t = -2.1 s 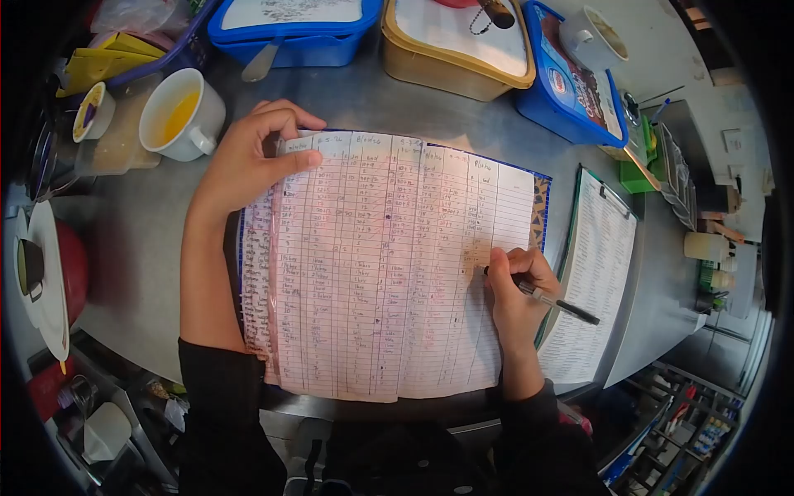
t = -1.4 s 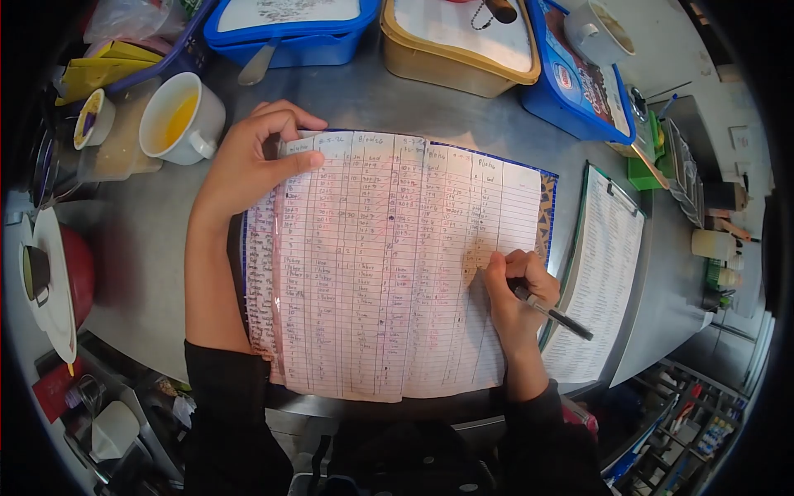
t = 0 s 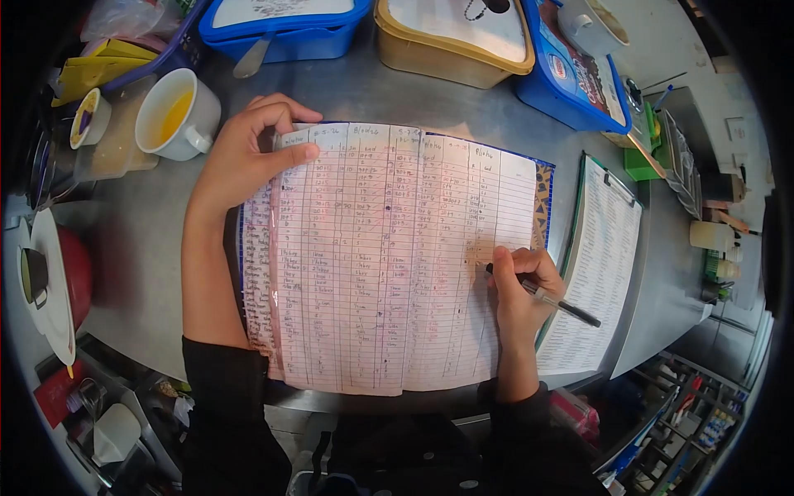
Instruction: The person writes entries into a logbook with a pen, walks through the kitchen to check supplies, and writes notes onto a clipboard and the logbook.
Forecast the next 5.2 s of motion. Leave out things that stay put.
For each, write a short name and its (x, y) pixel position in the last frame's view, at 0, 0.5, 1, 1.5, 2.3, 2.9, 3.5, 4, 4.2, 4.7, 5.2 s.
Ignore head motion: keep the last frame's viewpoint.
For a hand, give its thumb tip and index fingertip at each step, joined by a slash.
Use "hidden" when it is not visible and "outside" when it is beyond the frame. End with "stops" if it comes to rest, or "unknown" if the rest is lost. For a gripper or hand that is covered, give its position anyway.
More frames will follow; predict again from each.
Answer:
black and clear ballpoint pen: (546, 296) (540, 298) (540, 296) (543, 297) (544, 298) (546, 298) (536, 298) (536, 298) (552, 285) (556, 315) (538, 305)
right hand: (498, 250)/(509, 274) (493, 251)/(505, 276) (492, 251)/(506, 276) (497, 250)/(508, 275) (497, 251)/(511, 276) (501, 251)/(512, 275) (486, 255)/(500, 276) (487, 256)/(498, 276) (505, 249)/(519, 271) (512, 267)/(530, 281) (499, 260)/(509, 284)

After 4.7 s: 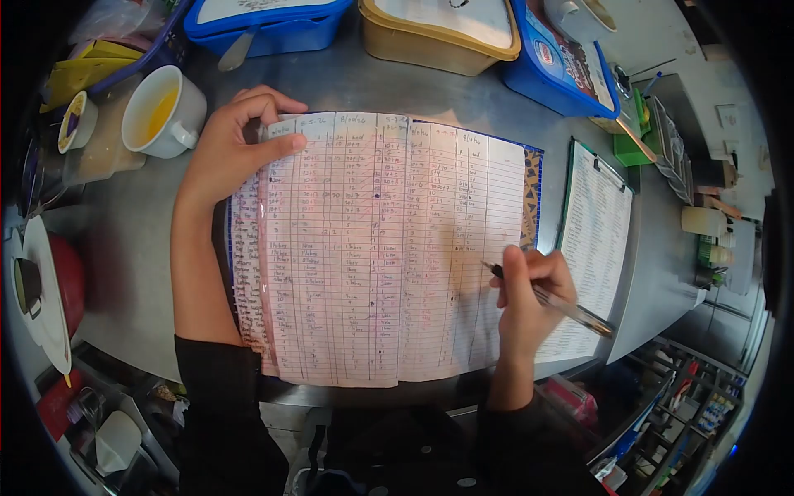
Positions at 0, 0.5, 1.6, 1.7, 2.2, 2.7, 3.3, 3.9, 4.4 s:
black and clear ballpoint pen: (550, 299) (531, 290) (535, 272) (535, 272) (532, 276) (538, 289) (533, 287) (536, 280) (535, 281)
right hand: (504, 252)/(522, 266) (491, 246)/(501, 269) (492, 227)/(501, 251) (490, 228)/(500, 251) (484, 237)/(496, 259) (493, 245)/(505, 267) (488, 245)/(499, 265) stops

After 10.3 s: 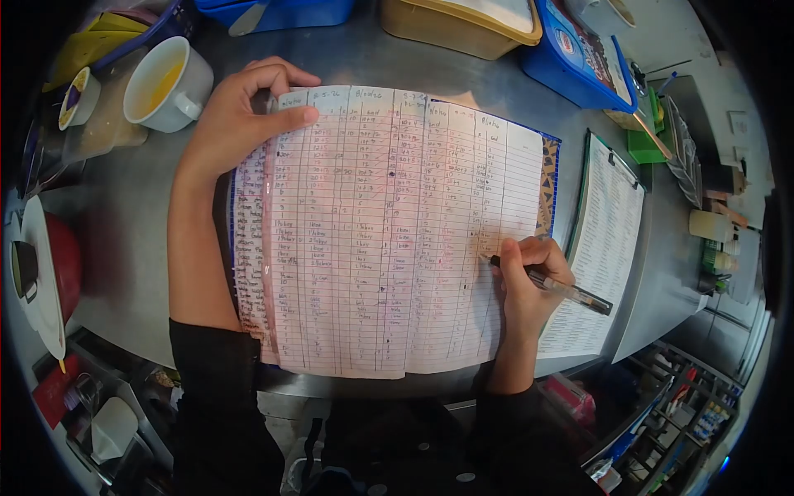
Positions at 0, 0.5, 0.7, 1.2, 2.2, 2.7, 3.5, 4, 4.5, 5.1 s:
black and clear ballpoint pen: (552, 284) (550, 285) (550, 283) (553, 285) (558, 286) (559, 291) (553, 297) (405, 354) (488, 340) (547, 294)
right hand: (505, 241)/(516, 264) (500, 244)/(513, 266) (502, 241)/(515, 263) (506, 242)/(520, 266) (515, 241)/(525, 267) (514, 243)/(522, 271) (517, 247)/(524, 274) (373, 326)/(371, 315) (459, 299)/(472, 285) (506, 249)/(516, 274)

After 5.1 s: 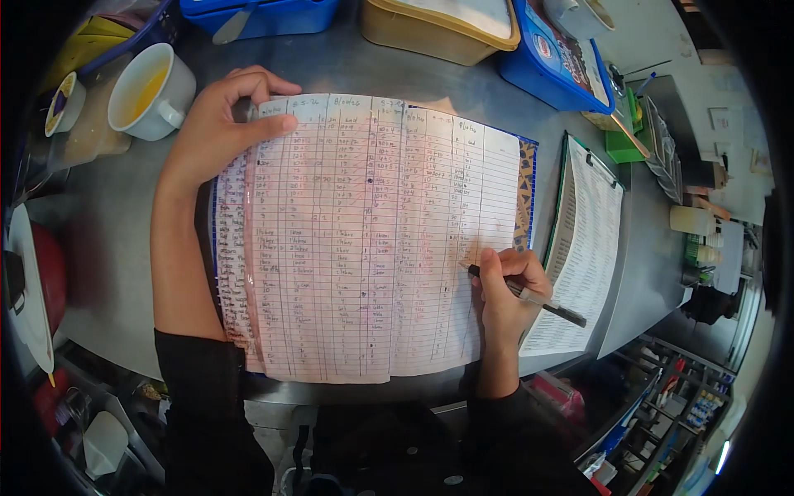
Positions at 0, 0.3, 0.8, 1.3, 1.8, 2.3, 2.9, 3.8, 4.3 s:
black and clear ballpoint pen: (527, 294) (525, 294) (529, 294) (531, 296) (531, 296) (545, 286) (412, 372) (424, 375) (383, 360)
right hand: (485, 251)/(496, 275) (482, 253)/(492, 274) (486, 252)/(495, 275) (490, 253)/(497, 275) (491, 253)/(500, 277) (526, 244)/(518, 264) (381, 351)/(378, 337) (397, 350)/(397, 336) (373, 337)/(349, 310)

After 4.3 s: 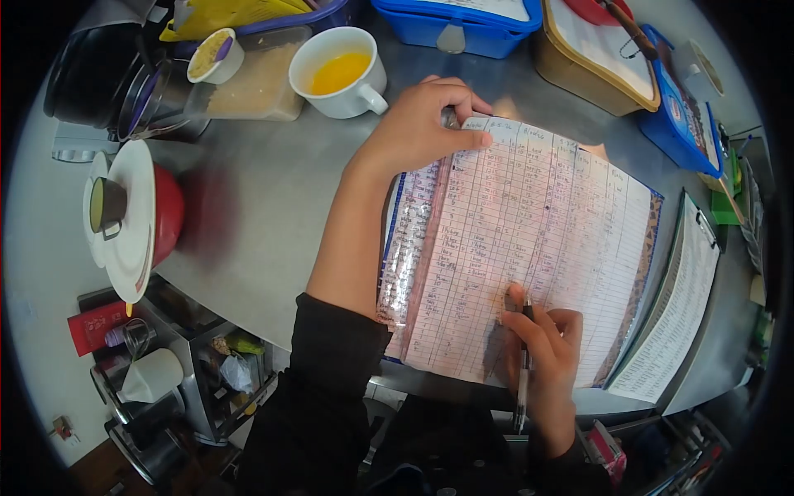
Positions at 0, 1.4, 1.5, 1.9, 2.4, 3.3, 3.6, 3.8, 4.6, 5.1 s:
black and clear ballpoint pen: (524, 365) (488, 356) (515, 361) (581, 365) (645, 334) (638, 334) stops
right hand: (516, 344)/(512, 315) (483, 338)/(473, 310) (505, 340)/(506, 311) (571, 328)/(584, 314) (616, 292)/(623, 310) (604, 293)/(613, 311) stops

